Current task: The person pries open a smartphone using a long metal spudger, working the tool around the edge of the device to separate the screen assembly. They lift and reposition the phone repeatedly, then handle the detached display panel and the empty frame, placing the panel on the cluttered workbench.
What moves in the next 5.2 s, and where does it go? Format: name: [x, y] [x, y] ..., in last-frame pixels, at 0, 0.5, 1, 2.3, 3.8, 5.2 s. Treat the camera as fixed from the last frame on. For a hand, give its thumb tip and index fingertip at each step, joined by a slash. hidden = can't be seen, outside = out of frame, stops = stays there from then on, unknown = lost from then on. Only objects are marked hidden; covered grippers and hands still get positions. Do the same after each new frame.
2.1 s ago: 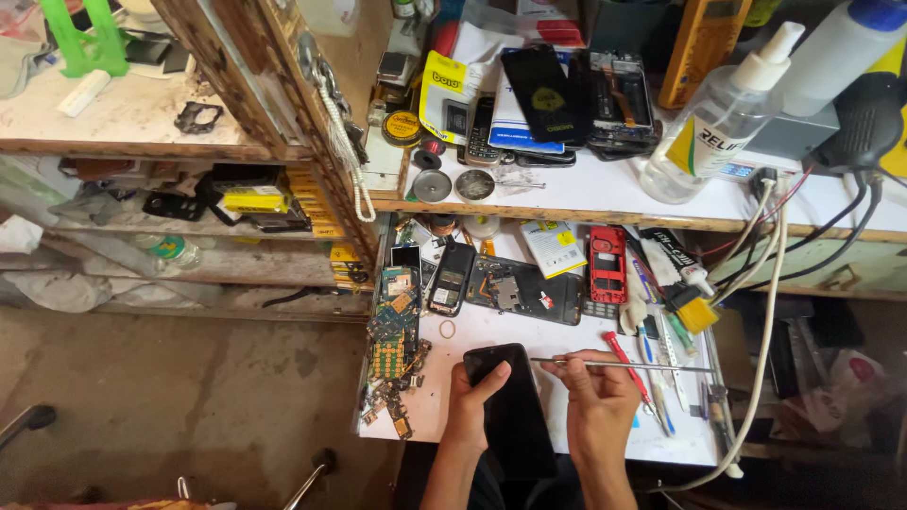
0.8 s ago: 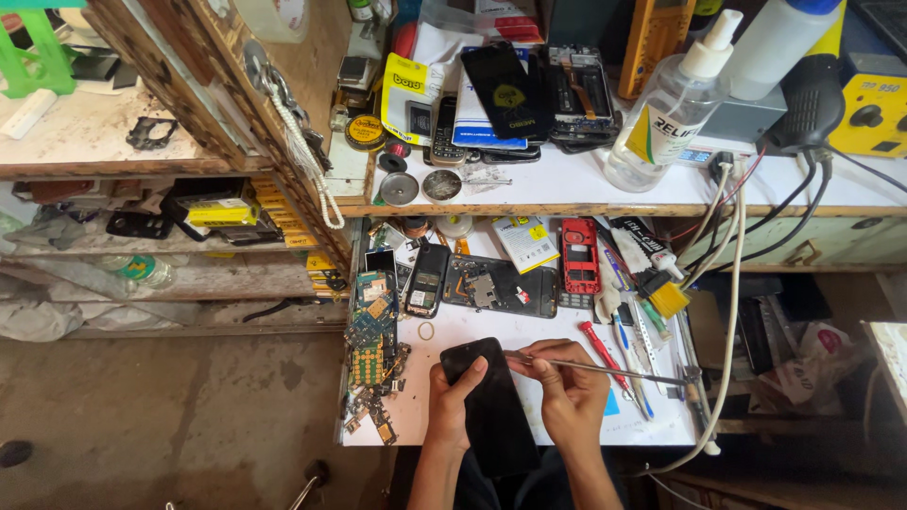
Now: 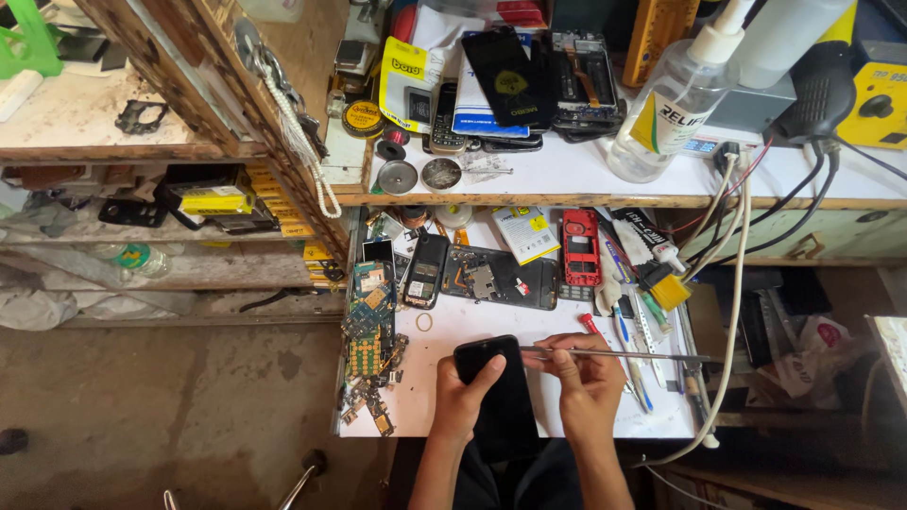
black smartphone: [500, 399] [510, 403] [516, 405] [521, 405] [520, 411] [515, 414]
long metal spudger: [618, 354] [605, 325] [600, 305] [526, 262] [530, 272] [548, 277]
left hand: [501, 361]/[506, 353] [516, 366]/[518, 366] [525, 367]/[529, 358] [529, 364]/[531, 367] [480, 344]/[513, 348] [491, 351]/[536, 379]
right hand: [558, 348]/[559, 344] [548, 336]/[547, 333] [542, 331]/[535, 335] [516, 307]/[518, 322] [518, 321]/[523, 337] [528, 326]/[532, 342]

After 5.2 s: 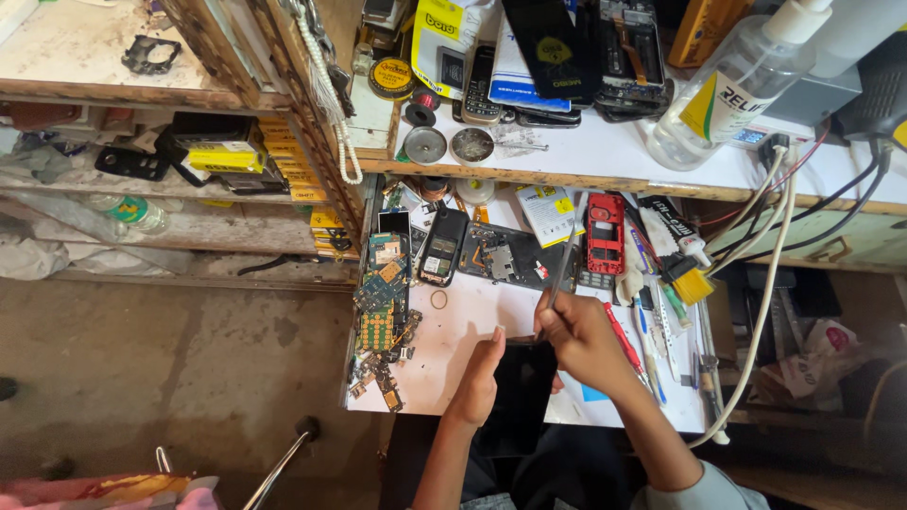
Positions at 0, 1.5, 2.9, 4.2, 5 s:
black smartphone: [519, 397] [516, 400] [534, 410] [534, 380] [534, 379]
long metal spudger: [563, 262] [583, 279] [692, 432] [702, 438] [695, 349]
left hand: [499, 332]/[541, 363] [500, 329]/[547, 355] [515, 370]/[571, 367] [523, 364]/[564, 340] [520, 372]/[565, 348]
right hand: [539, 310]/[542, 326] [548, 320]/[551, 336] [601, 388]/[585, 383] [608, 378]/[594, 374] [595, 354]/[585, 362]

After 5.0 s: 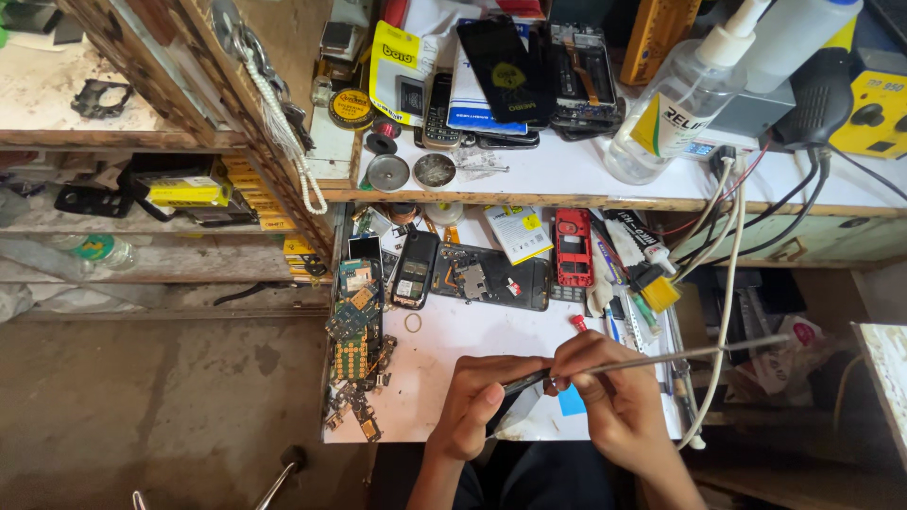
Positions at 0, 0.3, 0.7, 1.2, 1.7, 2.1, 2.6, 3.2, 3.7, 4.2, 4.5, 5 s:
long metal spudger: [666, 357] [682, 393] [678, 369] [628, 452] [614, 453] [613, 371] [620, 415] [577, 350] [596, 282] [576, 265] [568, 276] [534, 280]
left hand: [498, 392]/[543, 363] [494, 401]/[546, 367] [503, 398]/[550, 372] [502, 384]/[547, 363] [497, 374]/[543, 352] [500, 362]/[551, 361] [503, 344]/[543, 337] [509, 327]/[544, 333] [494, 319]/[542, 340] [484, 319]/[535, 344] [477, 316]/[527, 347] [490, 324]/[519, 331]
right hand: [571, 368]/[562, 376] [576, 384]/[566, 387] [580, 381]/[570, 383] [576, 399]/[564, 390] [557, 383]/[557, 385] [567, 358]/[557, 358] [581, 380]/[550, 353] [566, 352]/[545, 331] [555, 316]/[548, 325] [536, 311]/[537, 323] [527, 317]/[527, 328] [528, 322]/[534, 323]

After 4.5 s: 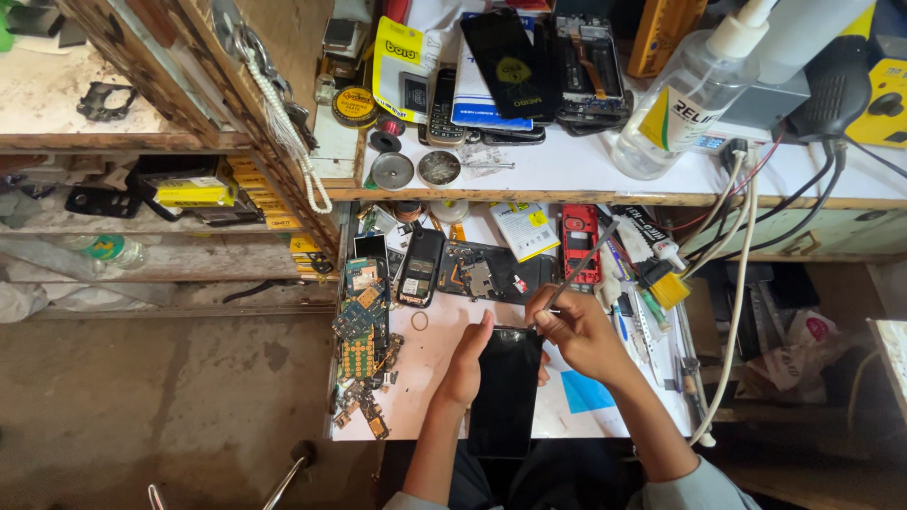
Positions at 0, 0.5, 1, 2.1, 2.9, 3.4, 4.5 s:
black smartphone: [505, 391] [506, 393] [505, 397] [502, 400] [500, 406] [518, 417] [540, 473]
long metal spudger: [575, 272] [541, 277] [562, 258] [568, 267] [565, 276] hidden outside
left hand: [483, 313]/[534, 343] [497, 320]/[527, 328] [500, 319]/[538, 351] [503, 323]/[530, 350] [500, 322]/[519, 345] [513, 361]/[560, 389] [517, 482]/[543, 437]
right hand: [534, 313]/[534, 324] [535, 318]/[541, 320] [536, 309]/[538, 320] [537, 318]/[541, 331] [538, 321]/[542, 337] [576, 367]/[567, 377] [574, 479]/[589, 465]

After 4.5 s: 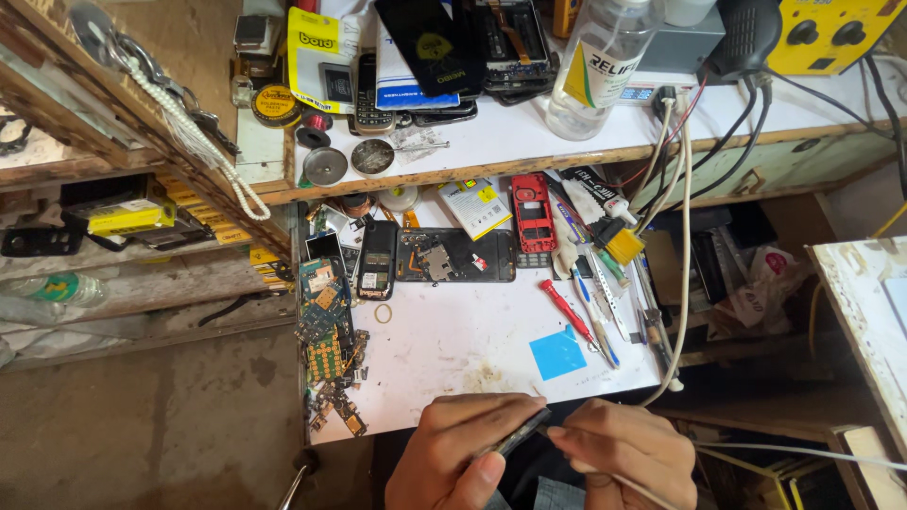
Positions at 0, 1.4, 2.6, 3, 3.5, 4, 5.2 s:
black smartphone: [513, 442] [516, 431] [490, 408] [468, 388] [456, 373] [462, 360] [459, 373]
long metal spudger: [631, 484] [599, 382] [561, 298] [527, 250] [524, 257] [524, 272] [491, 259]
left hand: [490, 454]/[514, 407] [496, 430]/[517, 399] [513, 411]/[522, 394] [501, 352]/[503, 345] [495, 312]/[473, 314] [494, 358]/[487, 312] [490, 363]/[488, 289]
right hand: [551, 441]/[562, 426] [558, 402]/[552, 417] [527, 360]/[532, 378] [499, 304]/[504, 322] [496, 299]/[496, 306] [502, 299]/[503, 310] [485, 300]/[475, 312]

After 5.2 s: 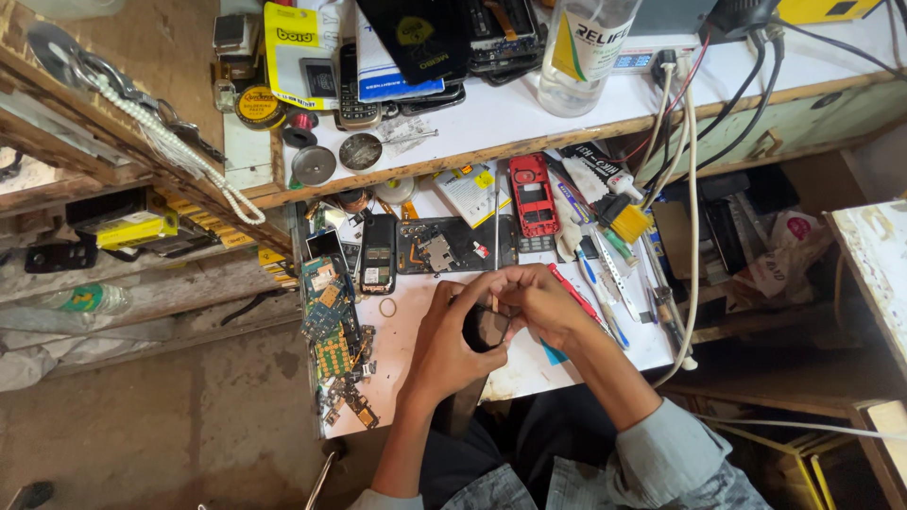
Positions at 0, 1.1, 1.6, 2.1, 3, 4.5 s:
black smartphone: [471, 360] [462, 363] [461, 364] [455, 363] stops
long metal spudger: [497, 244] [485, 241] [486, 242] [477, 241] [452, 244] [446, 246]
left hand: [501, 348]/[495, 274] [490, 354]/[489, 270] [489, 352]/[488, 268] [486, 351]/[477, 263] [476, 342]/[455, 260] [480, 345]/[451, 265]
right hand: [494, 285]/[485, 297] [480, 295]/[477, 305] [481, 298]/[475, 305] [495, 288]/[484, 308] [491, 250]/[500, 262] [454, 54]/[484, 62]

